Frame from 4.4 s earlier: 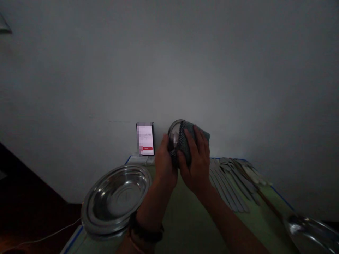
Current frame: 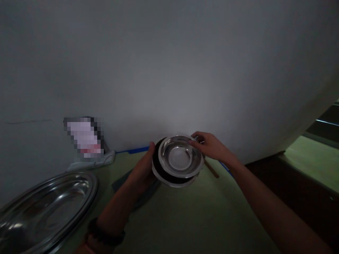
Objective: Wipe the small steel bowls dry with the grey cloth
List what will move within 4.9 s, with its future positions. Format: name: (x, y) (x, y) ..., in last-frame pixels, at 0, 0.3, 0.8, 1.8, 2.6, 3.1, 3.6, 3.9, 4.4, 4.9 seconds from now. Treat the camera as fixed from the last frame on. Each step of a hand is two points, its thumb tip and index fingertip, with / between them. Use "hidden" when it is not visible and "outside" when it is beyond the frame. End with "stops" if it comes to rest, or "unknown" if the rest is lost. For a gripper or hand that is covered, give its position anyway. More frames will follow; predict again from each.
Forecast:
small steel bowl: (175, 168) (180, 172) (217, 198) hidden hidden hidden hidden hidden hidden hidden
small steel bowl: (180, 156) (179, 165) (217, 191) (210, 186) stops
small steel bowl: (45, 210) (45, 210) (45, 210) (30, 226) (109, 151) (96, 159) (107, 162) (117, 152) (132, 150) (127, 147)
grey cloth: (130, 187) (130, 187) (130, 187) (130, 187) (130, 187) (130, 187) (147, 145) (79, 145) (117, 141) (82, 147)
left hand: (157, 142)/(171, 145) (161, 147)/(174, 153) (182, 173)/(181, 180) (92, 191)/(69, 212) (103, 165)/(112, 150) (72, 158)/(79, 133) (93, 145)/(99, 139) (99, 138)/(111, 134) (113, 141)/(120, 129) (100, 144)/(117, 132)
right hand: (189, 142)/(189, 141) (185, 154)/(184, 152) (218, 176)/(217, 172) (136, 177)/(140, 168) (134, 140)/(125, 146) (138, 157)/(141, 159) (151, 138)/(152, 140) (117, 144)/(123, 143) (126, 146)/(130, 138) (111, 150)/(108, 146)

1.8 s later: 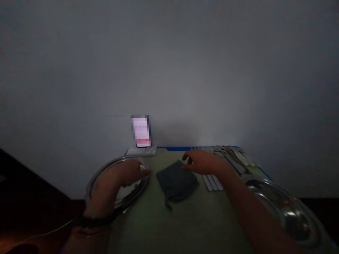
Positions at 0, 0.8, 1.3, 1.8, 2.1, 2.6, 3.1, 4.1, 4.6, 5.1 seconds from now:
small steel bowl: (119, 182) (164, 141) (154, 146) (161, 150) (171, 143) (188, 143) (186, 140) (181, 158) hidden hidden
grey cloth: (177, 182) (177, 182) (177, 182) (199, 142) (176, 131) (186, 133) (176, 133) (173, 158) (177, 163) (179, 151)
left hand: (151, 170)/(138, 181) (168, 151)/(171, 141) (143, 142)/(145, 125) (155, 135)/(157, 131) (161, 130)/(167, 128) (175, 134)/(177, 125) (170, 134)/(176, 127) (164, 154)/(172, 152) unknown
right hand: (182, 169)/(183, 162) (184, 136)/(175, 140) (181, 152)/(181, 154) (195, 137)/(194, 138) (177, 136)/(179, 137) (178, 139)/(180, 134) (173, 140)/(168, 137) (169, 154)/(167, 157) (175, 169)/(177, 168) (172, 155)/(171, 150)

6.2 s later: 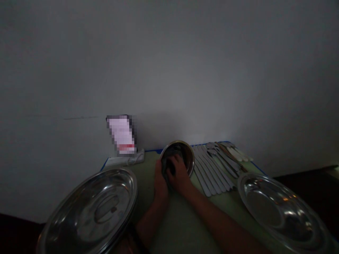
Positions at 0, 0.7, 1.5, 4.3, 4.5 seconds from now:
grey cloth: (171, 159) (170, 161) (172, 162) (168, 181) (180, 165)
right hand: (169, 168)/(164, 159) (167, 170)/(164, 163) (169, 168)/(166, 161) (170, 188)/(166, 178) (184, 171)/(180, 166)

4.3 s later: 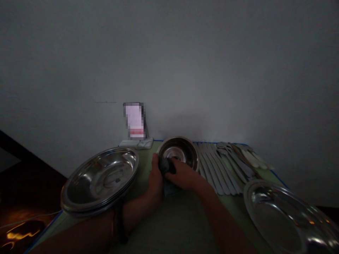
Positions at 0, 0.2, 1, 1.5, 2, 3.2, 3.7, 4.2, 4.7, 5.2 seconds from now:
small steel bowl: hidden hidden hidden hidden (182, 158) (187, 163) (186, 162) (184, 161) (184, 158) (187, 161)
grey cloth: (167, 168) (182, 156) (172, 168) (173, 151) (185, 157) (179, 155) (178, 161) (172, 166) (188, 157) (181, 155)
right hand: (168, 174)/(166, 166) (184, 162)/(182, 158) (175, 175)/(176, 170) (171, 152)/(173, 148) (190, 162)/(185, 159) (179, 158)/(175, 151) (180, 167)/(177, 164) (174, 167)/(169, 160) (189, 161)/(185, 158) (180, 158)/(181, 150)

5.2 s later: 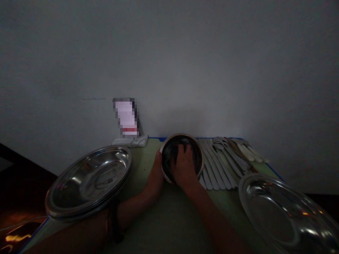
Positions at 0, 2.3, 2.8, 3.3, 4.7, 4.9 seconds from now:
small steel bowl: (181, 159) (177, 157) (177, 157) (177, 157) (176, 152) (174, 151)
grey cloth: (175, 152) (184, 156) (169, 148) (187, 152) (186, 136) (185, 135)
right hand: (175, 156)/(175, 147) (182, 159)/(180, 157) (169, 150)/(169, 143) (183, 155)/(178, 152) (187, 135)/(190, 126) (188, 136)/(190, 132)

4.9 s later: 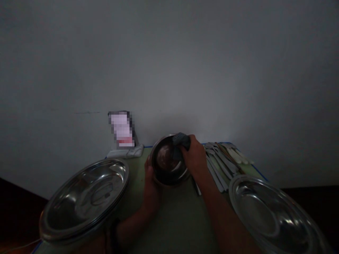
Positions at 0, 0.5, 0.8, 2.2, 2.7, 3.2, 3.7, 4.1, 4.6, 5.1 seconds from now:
small steel bowl: (170, 159) (171, 152) (171, 134) (168, 161) (167, 160) (165, 159) (167, 160) (174, 164) stops
grey cloth: (180, 144) (187, 130) (191, 133) (178, 145) (181, 145) (168, 162) (187, 154) (160, 162) (160, 164) (182, 153)
left hand: (157, 165)/(155, 155) (169, 134)/(172, 125) (161, 124)/(165, 121) (159, 167)/(161, 161) unknown
right hand: (183, 145)/(184, 141) (191, 132)/(193, 125) (191, 132)/(194, 132) (178, 146)/(181, 142) (181, 146)/(186, 137) (159, 168)/(163, 162) (177, 155)/(172, 153) (159, 158)/(159, 155) (158, 164)/(156, 160) (176, 158)/(172, 152)

